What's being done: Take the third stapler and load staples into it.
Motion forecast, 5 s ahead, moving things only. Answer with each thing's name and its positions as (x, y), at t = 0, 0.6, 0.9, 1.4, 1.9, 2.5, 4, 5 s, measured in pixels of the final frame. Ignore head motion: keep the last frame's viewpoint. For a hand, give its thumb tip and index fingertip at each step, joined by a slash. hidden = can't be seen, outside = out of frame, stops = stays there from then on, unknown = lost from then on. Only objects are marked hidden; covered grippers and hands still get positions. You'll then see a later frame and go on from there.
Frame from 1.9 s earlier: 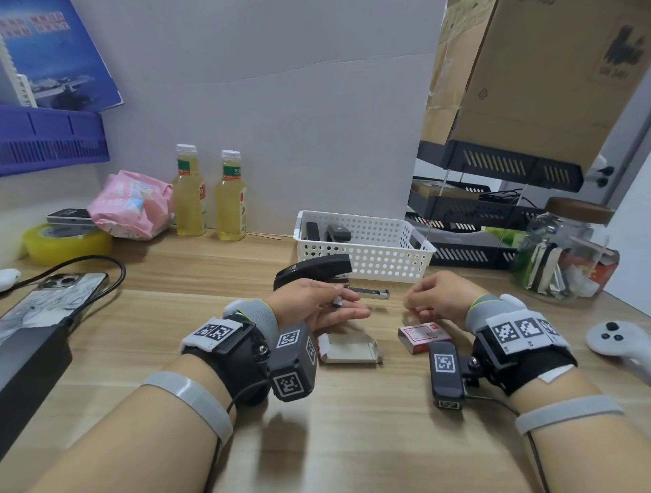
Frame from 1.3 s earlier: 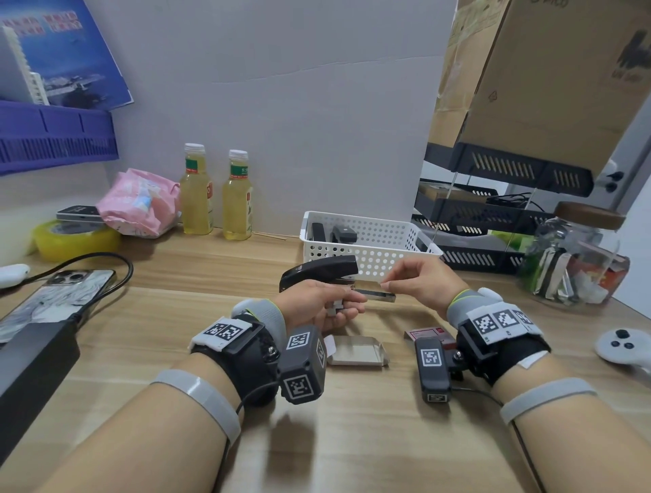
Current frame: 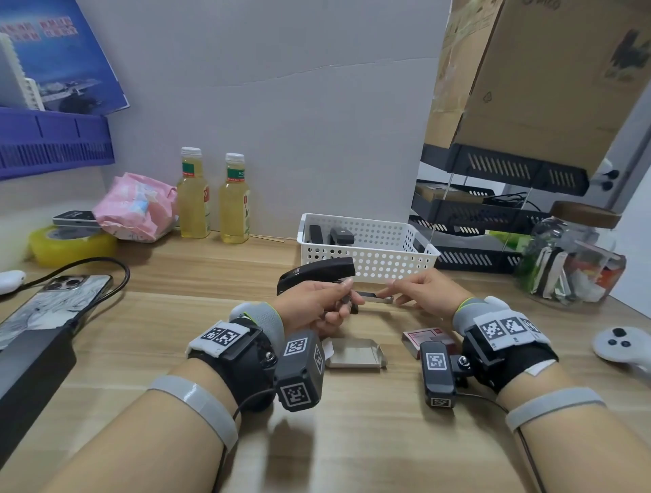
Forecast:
silver staple strips: (344, 302) (331, 316) (330, 316) (330, 313) (331, 313) (331, 314) hidden hidden
left hand: (352, 279)/(362, 303) (357, 298)/(363, 302) (355, 289)/(359, 306) (338, 314)/(362, 307) (346, 298)/(362, 305) (348, 299)/(364, 298) (343, 322)/(360, 305) (355, 282)/(360, 310)
right hand: (387, 281)/(378, 295) (359, 309)/(355, 302) (350, 310)/(353, 302) (377, 287)/(381, 285) (370, 292)/(372, 292) (367, 280)/(361, 291) (371, 281)/(368, 276) (372, 293)/(361, 291)

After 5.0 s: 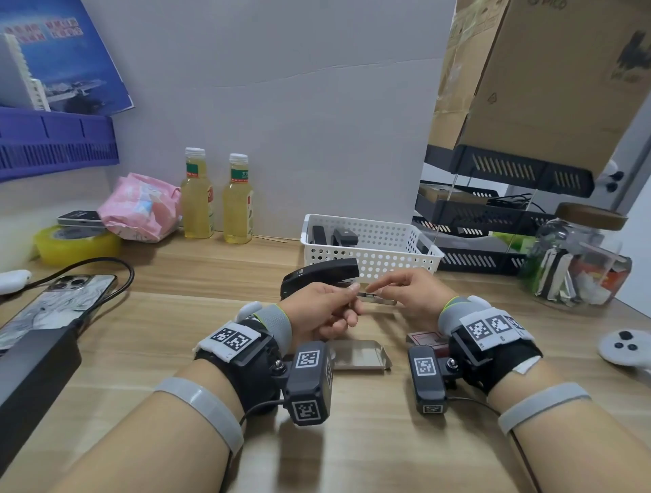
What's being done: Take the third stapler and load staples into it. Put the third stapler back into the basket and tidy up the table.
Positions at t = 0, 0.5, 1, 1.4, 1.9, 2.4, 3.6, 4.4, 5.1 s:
large black stapler: (322, 273) (322, 273) (322, 273) (322, 273) (325, 280) (327, 280) (366, 198) (365, 237) (369, 238)
left hand: (360, 283)/(364, 311) (356, 302)/(370, 305) (362, 299)/(370, 306) (291, 231)/(293, 242) (318, 269)/(318, 258) (316, 283)/(317, 266) (294, 209)/(289, 210) (306, 233)/(301, 250) (358, 369)/(359, 337)
right hand: (377, 294)/(365, 292) (378, 290)/(371, 289) (358, 304)/(358, 299) (363, 298)/(365, 293) (370, 295)/(366, 292) (392, 285)/(381, 287) (368, 181)/(382, 190) (365, 223)/(371, 225) (442, 359)/(425, 333)

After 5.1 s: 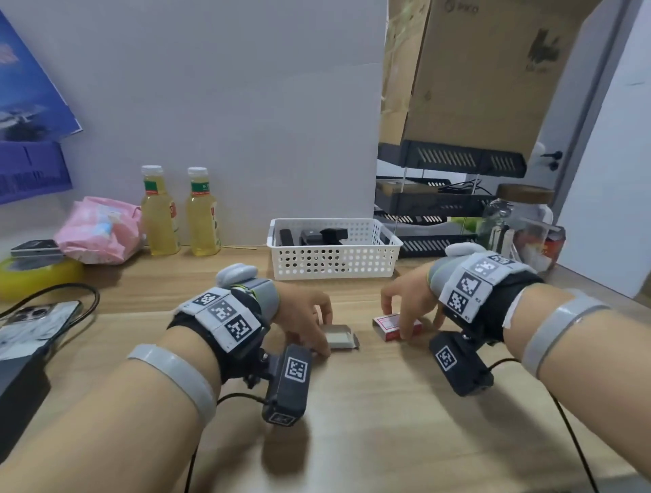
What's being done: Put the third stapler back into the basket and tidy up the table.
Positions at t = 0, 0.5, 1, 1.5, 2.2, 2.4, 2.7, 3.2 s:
cardboard staple box inner tray: (339, 337) (304, 280) (294, 290) (298, 289) (306, 286) (305, 290) hidden hidden
red and white staple box sleeve: (393, 326) (335, 291) (335, 288) (336, 288) (335, 285) (326, 288) (321, 285) (344, 208)
left hand: (329, 356)/(328, 328) (300, 294)/(299, 281) (303, 300)/(301, 286) (302, 299)/(304, 285) (295, 287)/(302, 279) (304, 290)/(310, 282) (304, 279)/(308, 276) (269, 209)/(269, 220)
right hand: (404, 336)/(389, 316) (334, 302)/(334, 291) (333, 300)/(329, 285) (332, 300)/(324, 284) (330, 295)/(326, 279) (321, 298)/(316, 283) (314, 295)/(310, 281) (339, 209)/(340, 204)

